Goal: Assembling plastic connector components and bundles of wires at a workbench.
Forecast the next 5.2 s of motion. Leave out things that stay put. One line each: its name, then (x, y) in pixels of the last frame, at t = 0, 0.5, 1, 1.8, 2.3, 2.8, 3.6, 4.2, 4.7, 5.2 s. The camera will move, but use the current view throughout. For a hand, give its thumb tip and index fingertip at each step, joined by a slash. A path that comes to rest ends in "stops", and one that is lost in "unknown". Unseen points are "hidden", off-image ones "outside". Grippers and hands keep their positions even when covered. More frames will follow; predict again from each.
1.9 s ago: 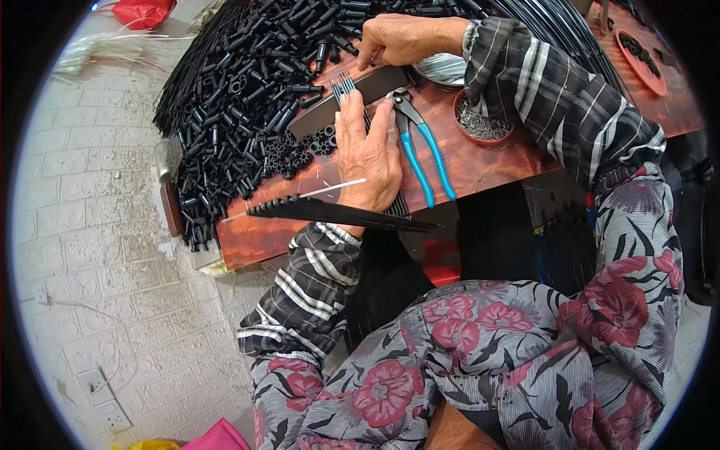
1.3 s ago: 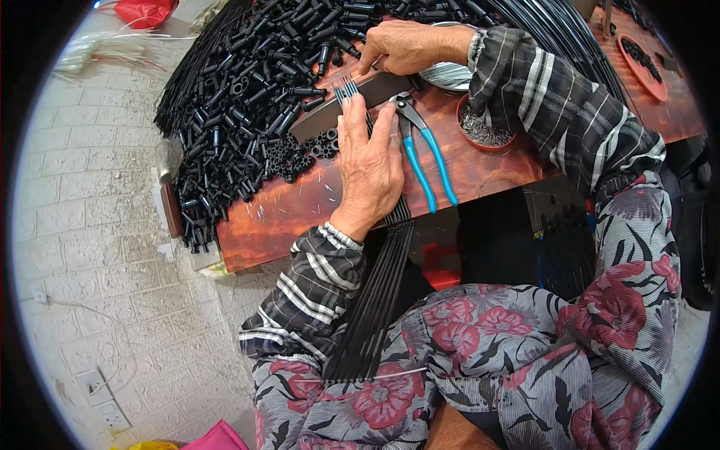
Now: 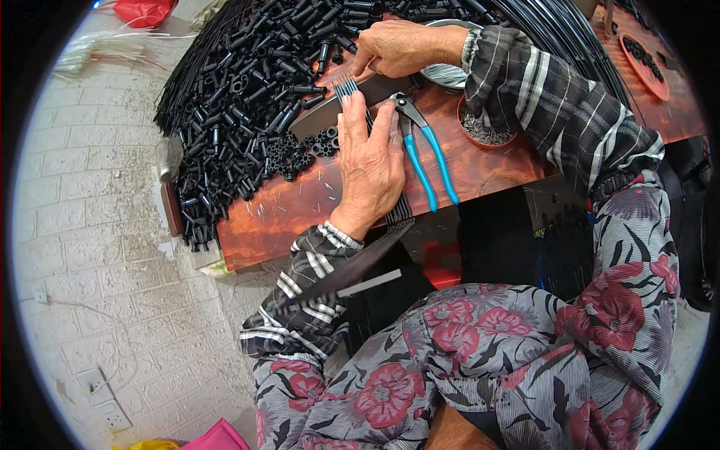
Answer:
right hand: (385, 76)/(362, 82) (385, 75)/(362, 81) (385, 77)/(362, 85) (385, 78)/(362, 87) (382, 76)/(363, 79) (380, 76)/(361, 78) (373, 82)/(363, 82) (371, 80)/(362, 78) (366, 76)/(358, 78) (379, 83)/(363, 84)

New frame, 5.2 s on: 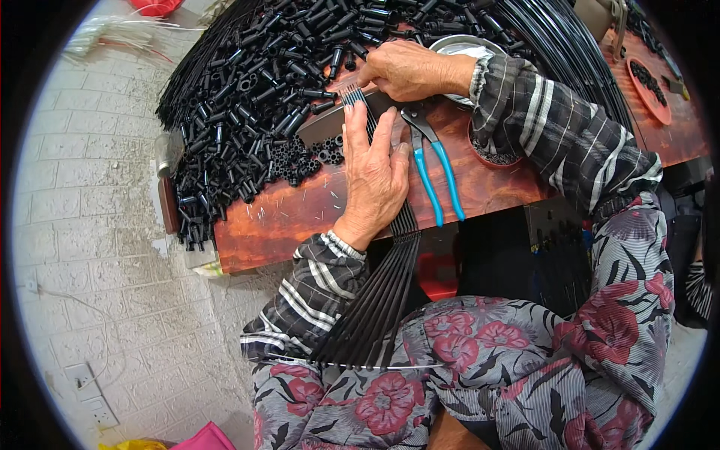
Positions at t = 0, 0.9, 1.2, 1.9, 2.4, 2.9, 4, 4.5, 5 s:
thin metal wire pin: hidden hidden hidden (429, 50) (367, 73) (369, 81) (365, 83) stops
right hand: (389, 91)/(372, 91) (371, 92)/(358, 81) (382, 83)/(371, 70) (456, 56)/(459, 55) (418, 75)/(382, 75) (414, 83)/(381, 84) (412, 84)/(378, 84) (414, 82)/(377, 87) (383, 96)/(375, 85)

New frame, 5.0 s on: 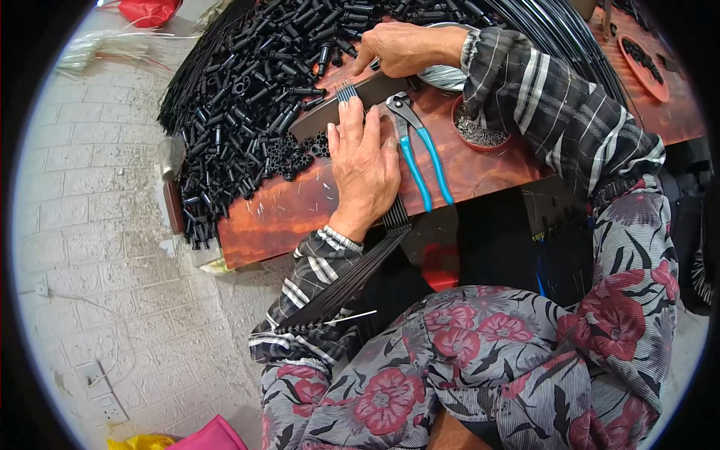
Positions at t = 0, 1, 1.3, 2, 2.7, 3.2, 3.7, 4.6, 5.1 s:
bundle of black ribs: (395, 229) (397, 229) (396, 229) (378, 218) (329, 116) (415, 298) (333, 206) (349, 213) (396, 203)
thin metal wire pin: (349, 79) (348, 79) (343, 80) hidden hidden (473, 356) (401, 241) hidden hidden
right hand: (369, 89)/(361, 79) (381, 77)/(362, 77) (355, 88)/(351, 78) (422, 260)/(380, 230) (210, 103)/(252, 72) unknown

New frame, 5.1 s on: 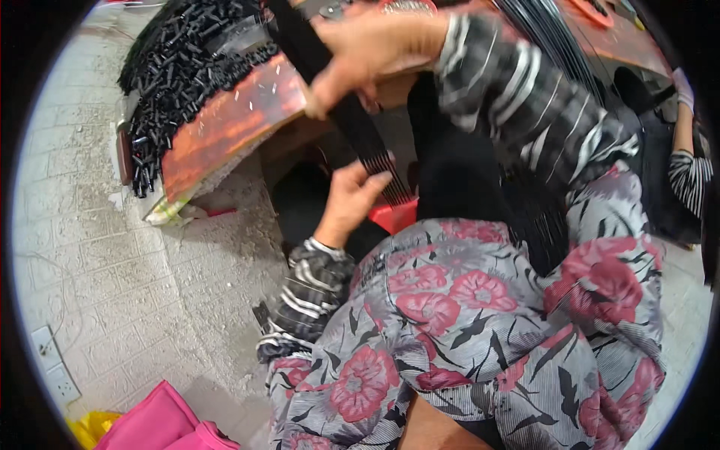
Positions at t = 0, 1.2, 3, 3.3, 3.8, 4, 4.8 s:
bundle of black ribs: (332, 90) (348, 162) (395, 235) stops
thin metal wire pin: hidden hidden (317, 89) (314, 94) (308, 97) (306, 100) (317, 96)
left hand: (394, 186)/(396, 170) (70, 181)/(161, 52) (282, 125)/(304, 107) (319, 125)/(334, 114) (316, 128)/(324, 122) (269, 133)/(291, 117) (285, 124)/(304, 113)
right hand: (319, 114)/(328, 104) (337, 167)/(336, 177) (328, 154)/(335, 172) (321, 159)/(334, 178) (317, 156)/(338, 177) (325, 156)/(336, 178) (326, 157)/(337, 180)

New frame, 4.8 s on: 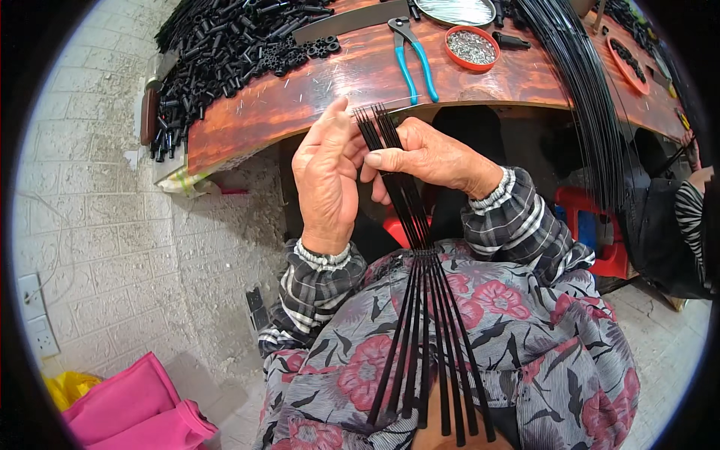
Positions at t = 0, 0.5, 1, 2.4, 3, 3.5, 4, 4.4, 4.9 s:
bundle of black ribs: (423, 251) (425, 251) (419, 252) (404, 238) (403, 248) (402, 248) (409, 251) (416, 250) (424, 243)
black plastic connector: hidden hidden hidden hidden hidden hidden (245, 106) (282, 104) (338, 102)
black plastic connector: hidden hidden hidden (211, 25) (185, 80) (187, 65) (228, 108) (247, 115) (299, 112)
left hand: (346, 124)/(362, 116) (370, 140)/(370, 135) (371, 148)/(372, 134) (223, 33)/(220, 32) (209, 81)/(206, 78) (210, 66)/(207, 65) (263, 112)/(262, 105) (280, 102)/(285, 95) (334, 105)/(335, 81)

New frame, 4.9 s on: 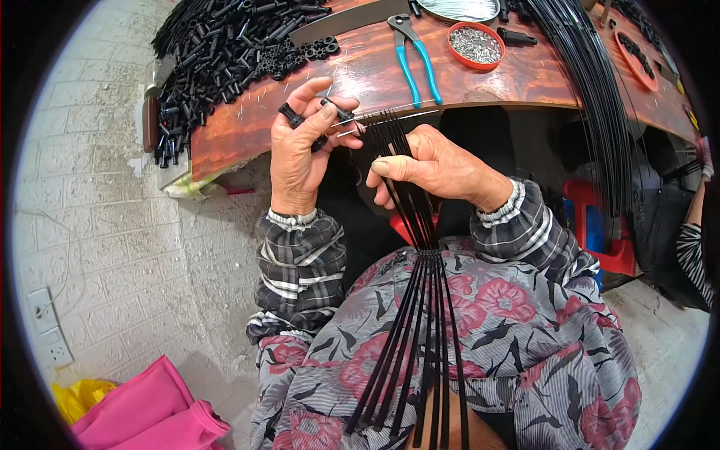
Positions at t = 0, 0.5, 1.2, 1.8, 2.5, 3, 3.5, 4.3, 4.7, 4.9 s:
black plastic connector: (339, 111) (350, 110) (354, 110) (348, 109) (351, 103) (361, 105) (362, 110) (354, 116) (356, 118) (354, 113)
black plastic connector: (299, 124) (314, 123) (315, 124) (304, 133) (320, 132) (328, 136) (332, 141) (331, 147) stops
left hand: (335, 116)/(334, 89) (352, 122)/(355, 93) (357, 126)/(353, 96) (346, 131)/(345, 97) (358, 119)/(354, 108) (361, 121)/(355, 108) (357, 128)/(355, 113) (349, 135)/(354, 122) (349, 137)/(356, 125) (347, 134)/(347, 127)
right hand: (385, 175)/(387, 194) (389, 169)/(388, 190) (386, 170)/(388, 191) (380, 166)/(383, 184) (382, 147)/(387, 149) (382, 146)/(394, 157) (386, 148)/(397, 163) (390, 151)/(398, 167) (388, 156)/(389, 164) (387, 150)/(385, 157)

